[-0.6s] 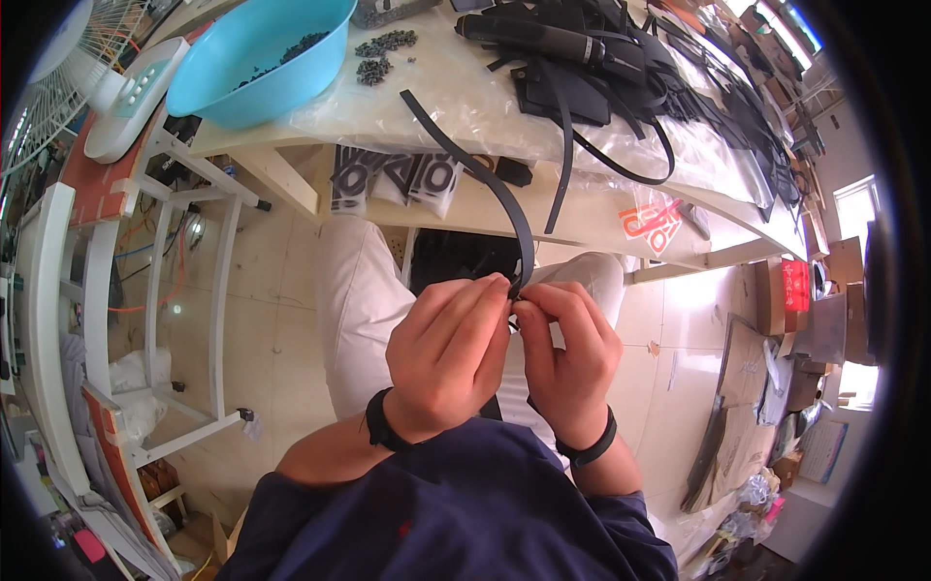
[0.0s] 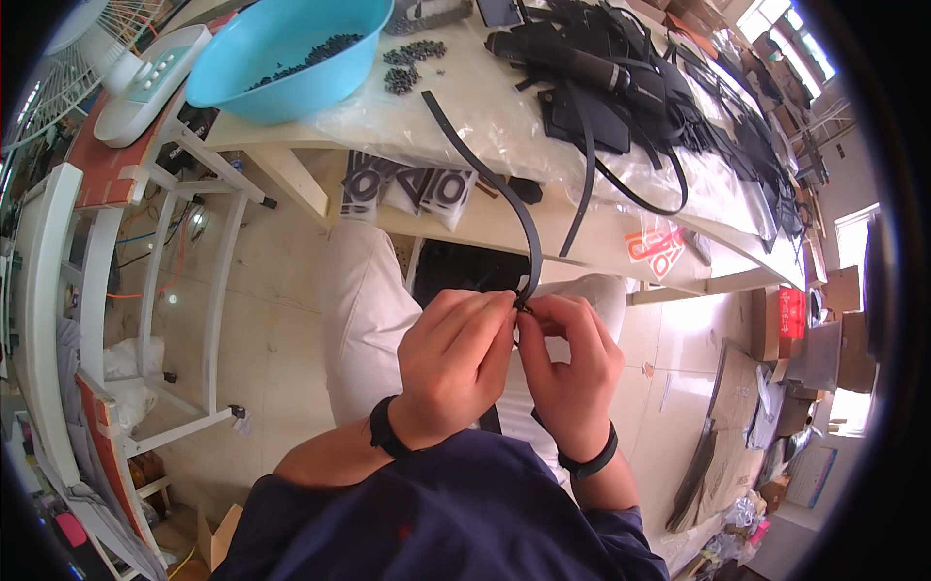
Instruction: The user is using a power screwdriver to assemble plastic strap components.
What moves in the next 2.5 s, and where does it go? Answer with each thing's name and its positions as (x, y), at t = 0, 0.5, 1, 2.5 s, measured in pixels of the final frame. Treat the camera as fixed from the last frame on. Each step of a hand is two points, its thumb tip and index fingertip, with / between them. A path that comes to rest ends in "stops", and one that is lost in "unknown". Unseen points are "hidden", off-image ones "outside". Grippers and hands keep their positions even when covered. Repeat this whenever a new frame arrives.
long black strap: (525, 219) (540, 292) (537, 330) (513, 305)
small black plastic fastener: (524, 308) (517, 122) outside hidden
left hand: (501, 307)/(508, 293) (473, 363)/(476, 358) (450, 378)/(455, 372) (431, 347)/(431, 341)
right hand: (524, 318)/(535, 306) (535, 134)/(534, 115) outside outside

